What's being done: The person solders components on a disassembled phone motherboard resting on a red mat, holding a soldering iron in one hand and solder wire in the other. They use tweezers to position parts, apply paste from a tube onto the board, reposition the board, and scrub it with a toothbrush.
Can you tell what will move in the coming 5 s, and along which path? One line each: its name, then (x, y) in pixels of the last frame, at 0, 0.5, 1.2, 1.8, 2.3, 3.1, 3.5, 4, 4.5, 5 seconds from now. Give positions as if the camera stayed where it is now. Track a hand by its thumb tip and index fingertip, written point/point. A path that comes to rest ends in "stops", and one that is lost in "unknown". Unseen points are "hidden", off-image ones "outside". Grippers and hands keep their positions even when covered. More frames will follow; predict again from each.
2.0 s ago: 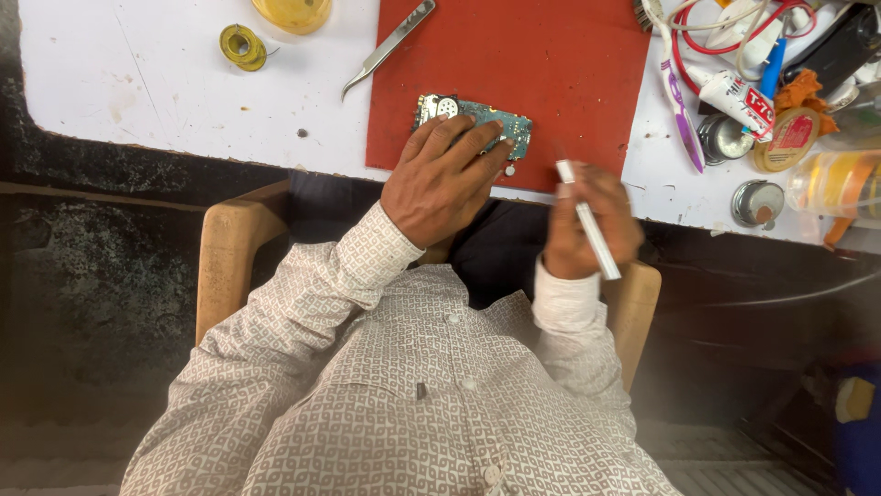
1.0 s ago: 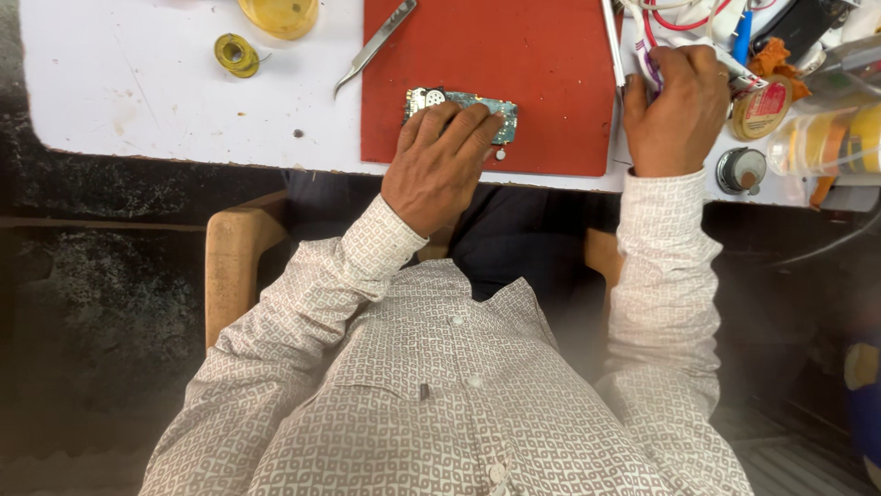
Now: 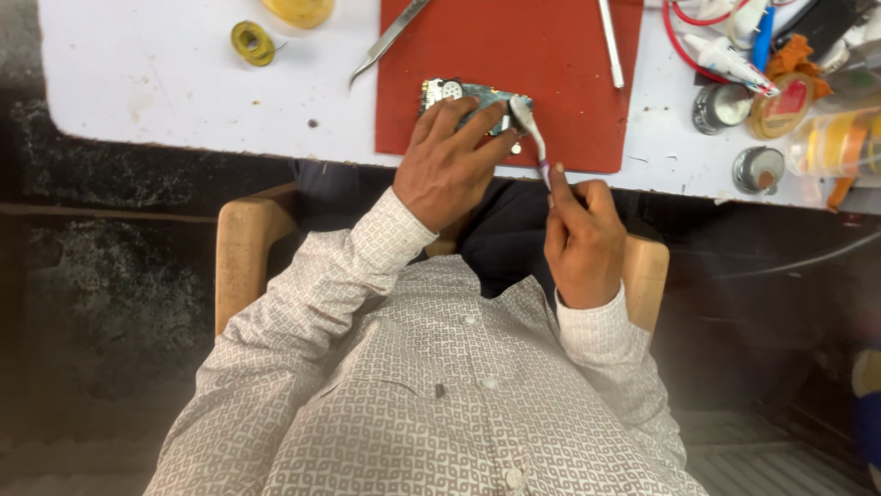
purple and white toothbrush: (545, 168) (544, 169) (643, 68) (649, 59) stops
white glue tube: (732, 65) (732, 65) (732, 65) (736, 59) (571, 205) (552, 219) (613, 155) (573, 138) (577, 139) (592, 150)
small white pin cap: hidden hidden hidden hidden hidden (488, 214) (466, 220) (479, 234) (482, 237) (485, 223)
left hand: (490, 150)/(509, 133) (491, 152)/(509, 135) (481, 156)/(504, 135) (486, 155)/(506, 133) (508, 224)/(518, 192) (499, 218)/(481, 213) (461, 203)/(448, 236) (478, 223)/(464, 248) (483, 227)/(471, 248) (483, 222)/(473, 230)
right hand: (559, 204)/(554, 171) (558, 206)/(554, 175) (641, 96)/(652, 78) (743, 82)/(755, 55) (573, 224)/(586, 197) (554, 229)/(569, 202) (608, 162)/(629, 145) (576, 150)/(593, 130) (581, 153)/(602, 132) (589, 162)/(617, 139)

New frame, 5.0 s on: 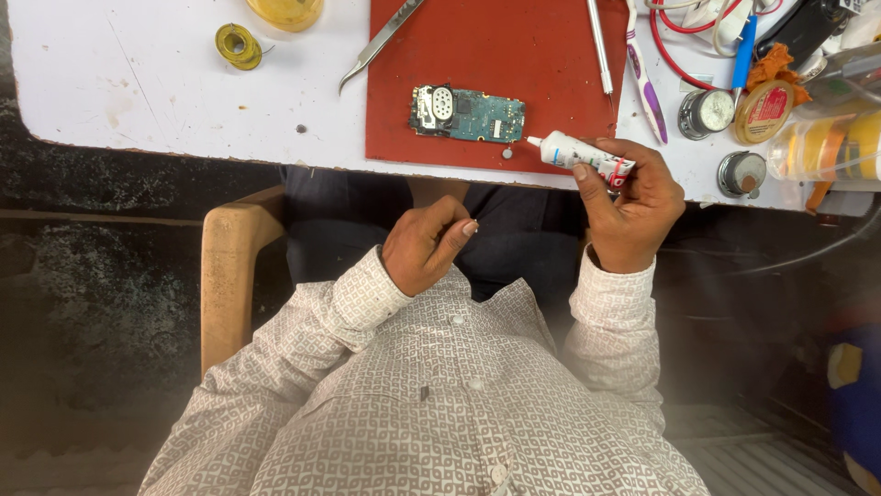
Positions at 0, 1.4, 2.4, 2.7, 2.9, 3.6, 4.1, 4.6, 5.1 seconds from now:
white glue tube: (584, 157) (601, 178) (485, 211) (477, 210) (478, 212) (479, 214) (476, 213) (472, 214) (466, 205)
small white pin cap: (475, 226) (486, 198) (541, 210) (563, 176) (541, 182) (535, 184) (534, 199) (525, 186) (508, 195)
left hand: (473, 225)/(462, 232) (485, 199)/(480, 193) (483, 198)/(472, 207) (486, 201)/(489, 159) (493, 207)/(507, 170) (495, 212)/(510, 181) (496, 219)/(511, 188) (497, 217)/(507, 187) (499, 216)/(486, 169)
right hand: (578, 165)/(604, 142) (601, 188)/(625, 173) (536, 217)/(555, 202) (550, 184)/(565, 167) (536, 187)/(545, 172) (532, 188)/(541, 174) (538, 195)/(526, 182) (525, 187)/(515, 177) (507, 194)/(514, 183)

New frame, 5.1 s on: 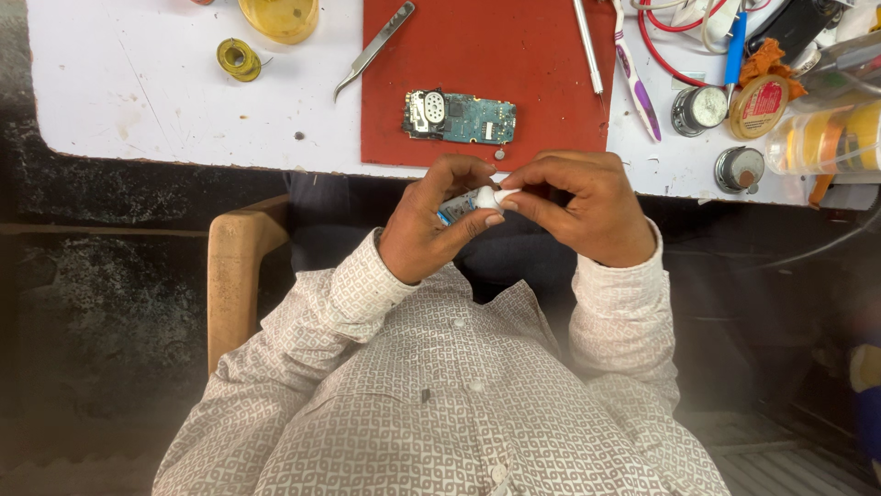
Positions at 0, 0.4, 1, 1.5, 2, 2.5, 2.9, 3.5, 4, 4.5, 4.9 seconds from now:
white glue tube: (465, 208) (469, 206) (517, 179) (737, 52) stops
small white pin cap: (507, 197) (505, 197) (541, 151) (780, 10) (780, 10) (780, 10) (780, 10) hidden hidden hidden hidden
left hand: (499, 219)/(485, 173) (501, 225)/(485, 165) (512, 194)/(506, 142) (473, 161)/(472, 143) (480, 153)/(482, 140) (478, 154)/(486, 141) stops
right hand: (506, 196)/(513, 185) (505, 192)/(522, 192) (507, 205)/(533, 147) (719, 106)/(777, 75) (500, 166)/(507, 155) (509, 149)/(514, 144) (527, 149)/(530, 137) (529, 162)/(514, 135) (534, 167)/(517, 138) (532, 169)/(517, 137) (540, 167)/(531, 137)

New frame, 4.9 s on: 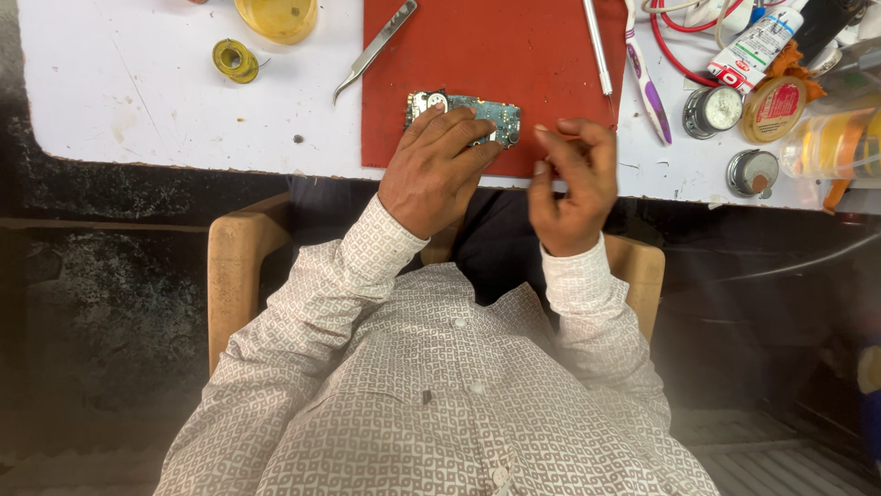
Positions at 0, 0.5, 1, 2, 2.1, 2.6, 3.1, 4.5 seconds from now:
left hand: (483, 159)/(496, 143) (482, 159)/(498, 140) (480, 160)/(492, 140) (436, 149)/(433, 84) (437, 147)/(434, 85) unknown
right hand: (545, 165)/(537, 135) (535, 168)/(522, 140) (525, 167)/(511, 136) (525, 169)/(514, 139) stops

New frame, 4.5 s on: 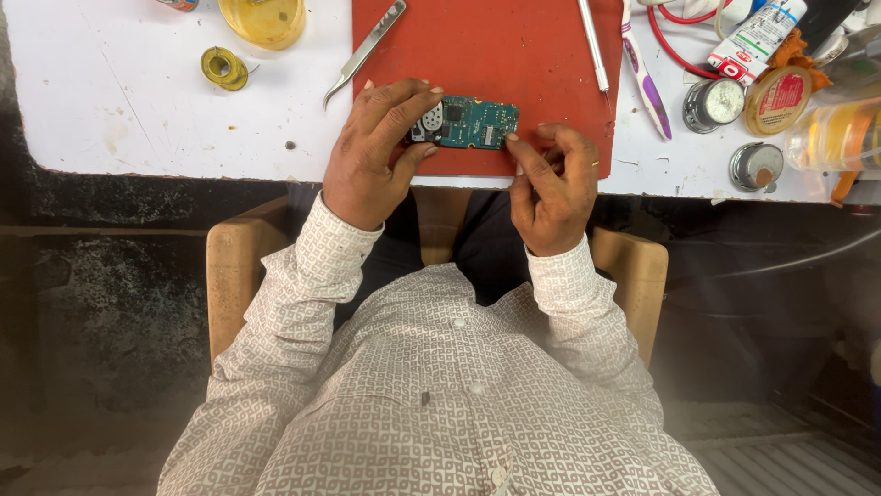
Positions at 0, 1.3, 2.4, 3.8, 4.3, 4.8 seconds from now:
phone circuit board: (464, 121) (461, 120) (452, 78) (460, 119) (458, 124) (462, 128)
metal tweezers: (365, 48) (365, 48) (330, 60) (362, 51) stops
left hand: (433, 150)/(437, 92) (435, 146)/(437, 91) (418, 47)/(420, 48) (430, 147)/(433, 113) (435, 159)/(440, 87) (438, 161)/(444, 95)
right hand: (528, 167)/(513, 139) (543, 156)/(546, 137) (538, 155)/(542, 133) (533, 155)/(543, 130) (529, 159)/(522, 139) (526, 169)/(510, 146)

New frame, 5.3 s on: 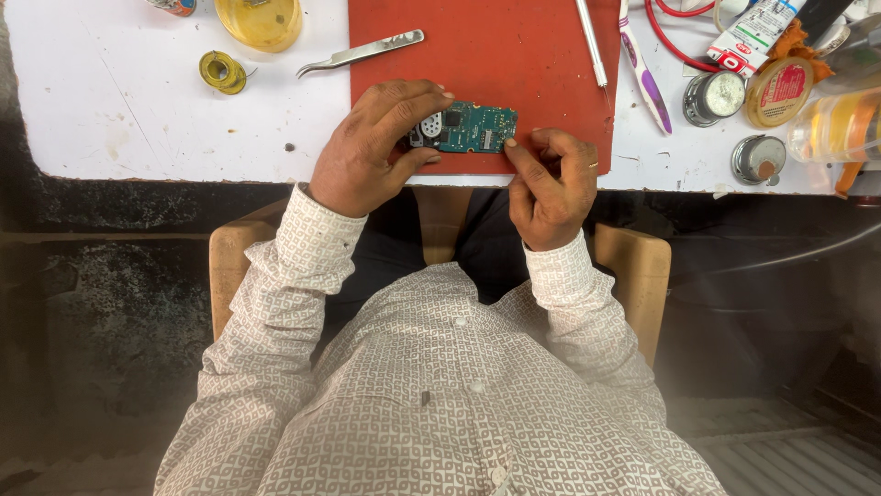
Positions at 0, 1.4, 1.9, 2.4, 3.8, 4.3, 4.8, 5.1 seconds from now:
phone circuit board: (463, 127) (460, 126) (460, 131) (462, 131) (485, 87) stops
left hand: (437, 159)/(445, 96) (434, 161)/(434, 83) (434, 162)/(433, 84) (437, 164)/(438, 89) (454, 128)/(452, 74) (453, 137)/(450, 89) (483, 159)/(480, 124) (478, 151)/(476, 126)
right hand: (528, 167)/(509, 142) (517, 157)/(564, 76) (517, 160)/(562, 78) (511, 150)/(561, 71) (511, 126)/(510, 100) (545, 147)/(535, 119) (539, 164)/(535, 142) (564, 156)/(561, 141)

